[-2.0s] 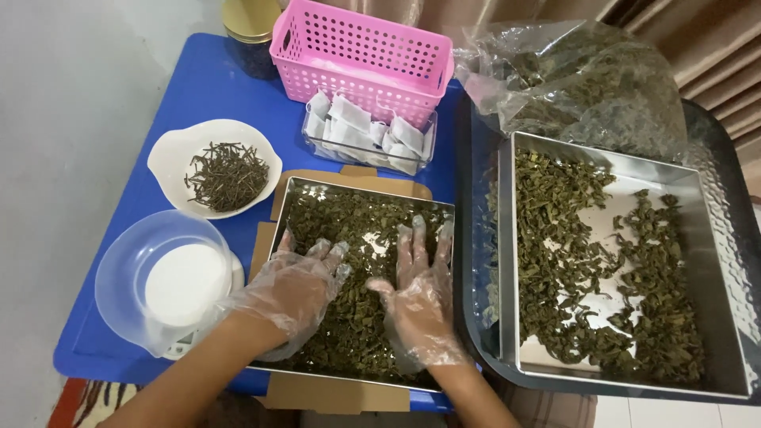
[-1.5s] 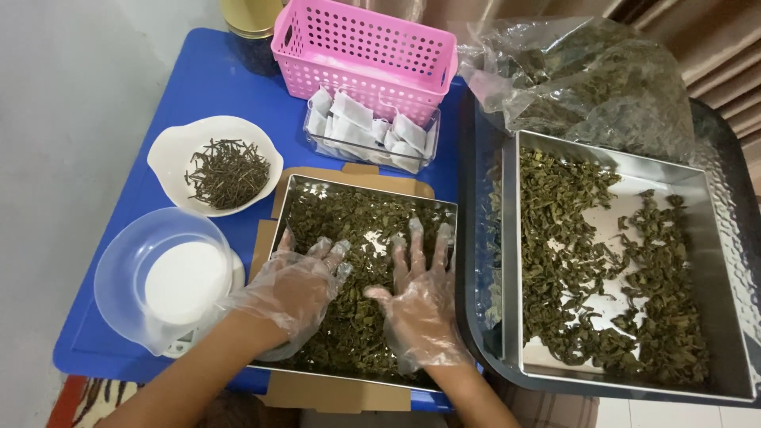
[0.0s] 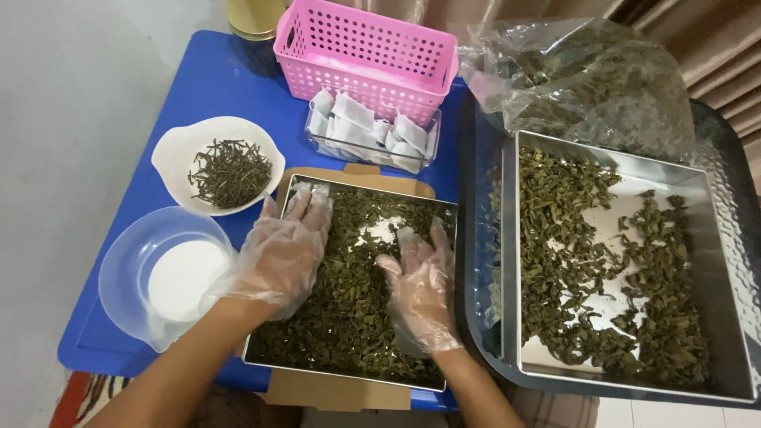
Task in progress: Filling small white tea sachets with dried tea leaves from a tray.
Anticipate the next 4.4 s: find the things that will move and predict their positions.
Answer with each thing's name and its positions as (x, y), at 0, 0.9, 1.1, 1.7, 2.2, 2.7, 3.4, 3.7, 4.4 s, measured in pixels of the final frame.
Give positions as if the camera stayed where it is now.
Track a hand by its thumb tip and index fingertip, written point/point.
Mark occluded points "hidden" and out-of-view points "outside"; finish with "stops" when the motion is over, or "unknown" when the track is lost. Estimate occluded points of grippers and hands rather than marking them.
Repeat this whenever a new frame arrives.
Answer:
left hand: (273, 208)/(310, 187) (375, 211)/(368, 192) (372, 209)/(363, 193) (345, 191)/(345, 186) (359, 214)/(358, 222) (318, 226)/(347, 192) (310, 225)/(345, 194) (303, 225)/(336, 191) (299, 216)/(333, 192)
right hand: (377, 265)/(425, 222) (428, 261)/(436, 221) (404, 253)/(419, 215) (396, 255)/(410, 223) (391, 251)/(398, 236) (397, 263)/(393, 225) (394, 257)/(363, 228) (397, 256)/(378, 226) (407, 256)/(364, 221)

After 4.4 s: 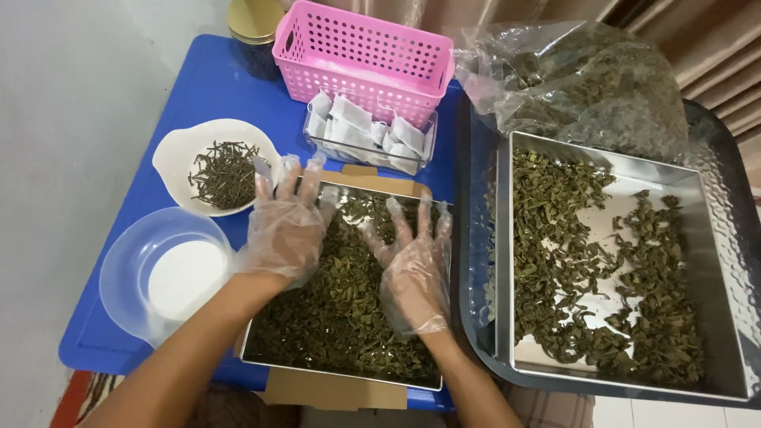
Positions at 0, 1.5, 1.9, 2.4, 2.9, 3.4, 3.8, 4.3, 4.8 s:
dried tea leaf stem: hidden hidden hidden hidden hidden (369, 225) (371, 238) (374, 238) (322, 196)
left hand: (298, 217)/(332, 193) (353, 240)/(352, 213) (320, 224)/(338, 205) (323, 207)/(347, 192) (343, 242)/(352, 200) (356, 225)/(341, 226) (374, 226)/(355, 229) (370, 237)/(359, 233) (322, 198)/(319, 197)
right hand: (405, 256)/(363, 221) (392, 247)/(364, 223) (397, 240)/(357, 215) (392, 237)/(397, 194) (398, 243)/(382, 223) (374, 234)/(376, 225) (372, 237)/(376, 249) (379, 235)/(380, 245) (385, 235)/(384, 239)

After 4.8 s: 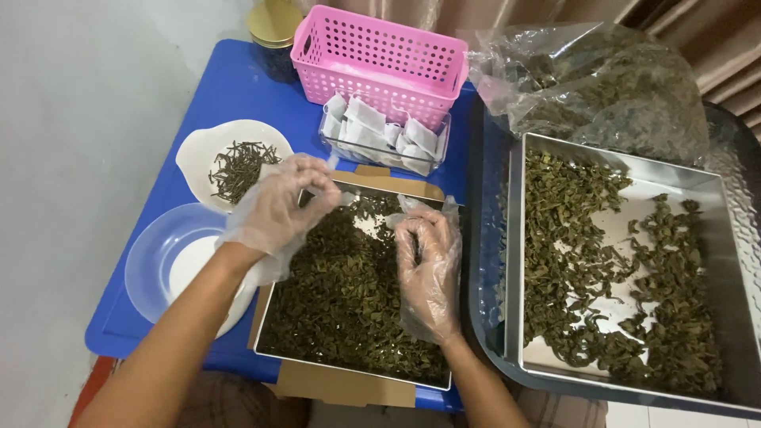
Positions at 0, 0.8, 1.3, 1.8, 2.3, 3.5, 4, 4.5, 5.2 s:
left hand: (336, 196)/(333, 195) (266, 153)/(261, 145) (354, 215)/(353, 208) (341, 211)/(350, 207) (325, 234)/(349, 215) (326, 222)/(332, 196) (317, 212)/(333, 199) (347, 197)/(339, 184) (367, 214)/(358, 208)
right hand: (396, 233)/(395, 237) (412, 226)/(400, 219) (418, 257)/(445, 192) (424, 248)/(446, 191) (397, 232)/(363, 212) (443, 250)/(434, 183) (401, 227)/(363, 211) (400, 243)/(360, 225) (399, 237)/(373, 221)

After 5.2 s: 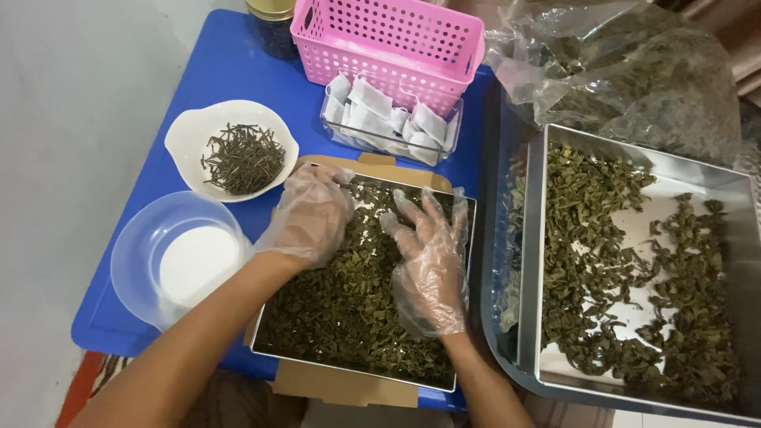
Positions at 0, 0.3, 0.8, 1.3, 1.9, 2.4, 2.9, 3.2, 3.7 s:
dried tea leaf stem: hidden (378, 224) (390, 231) (389, 232) (390, 238) (335, 195) hidden hidden hidden
left hand: (373, 208)/(363, 200) (373, 220)/(363, 225) (381, 233)/(369, 232) (381, 235)/(373, 226) (372, 246)/(361, 234) (339, 208)/(330, 214) (370, 230)/(355, 232) (380, 236)/(362, 237) (342, 211)/(364, 209)
right hand: (407, 234)/(381, 217) (385, 238)/(384, 217) (390, 230)/(389, 234) (400, 226)/(393, 221) (389, 236)/(392, 245) (416, 223)/(415, 222) (390, 242)/(374, 232) (384, 242)/(391, 248) (395, 246)/(397, 250)

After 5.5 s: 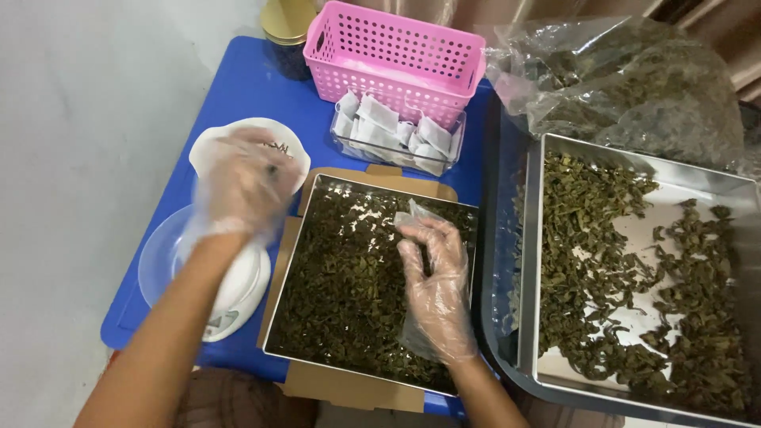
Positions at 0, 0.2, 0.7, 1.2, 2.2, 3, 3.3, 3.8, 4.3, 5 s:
left hand: (265, 168)/(269, 163) (248, 154)/(239, 150) (346, 250)/(324, 176) (298, 226)/(322, 183) (332, 215)/(328, 215) (378, 246)/(364, 249) (384, 244)/(366, 247) (371, 222)/(365, 225) (314, 206)/(305, 206) (301, 222)/(310, 200)
right hand: (402, 243)/(397, 233) (399, 243)/(397, 231) (404, 245)/(396, 232) (405, 246)/(396, 229) (400, 246)/(392, 230) (390, 246)/(385, 237) (382, 248)/(383, 238) (396, 239)/(391, 232) (383, 246)/(350, 227) (394, 264)/(369, 256)

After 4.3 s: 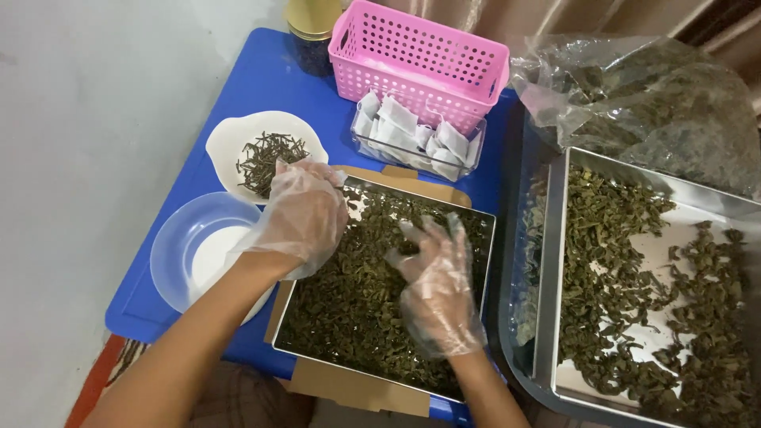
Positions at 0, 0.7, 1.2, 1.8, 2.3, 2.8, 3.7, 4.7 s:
left hand: (333, 203)/(323, 202) (320, 219)/(329, 197) (350, 235)/(340, 226) (361, 217)/(360, 220) (348, 217)/(331, 215) (375, 228)/(370, 224) (379, 238)/(383, 252) (402, 247)/(387, 241)
right hand: (406, 249)/(376, 227) (410, 266)/(387, 257) (408, 268)/(393, 247) (416, 273)/(392, 249) (420, 261)/(401, 231) (432, 263)/(387, 242) (392, 260)/(396, 251) (413, 248)/(411, 253)

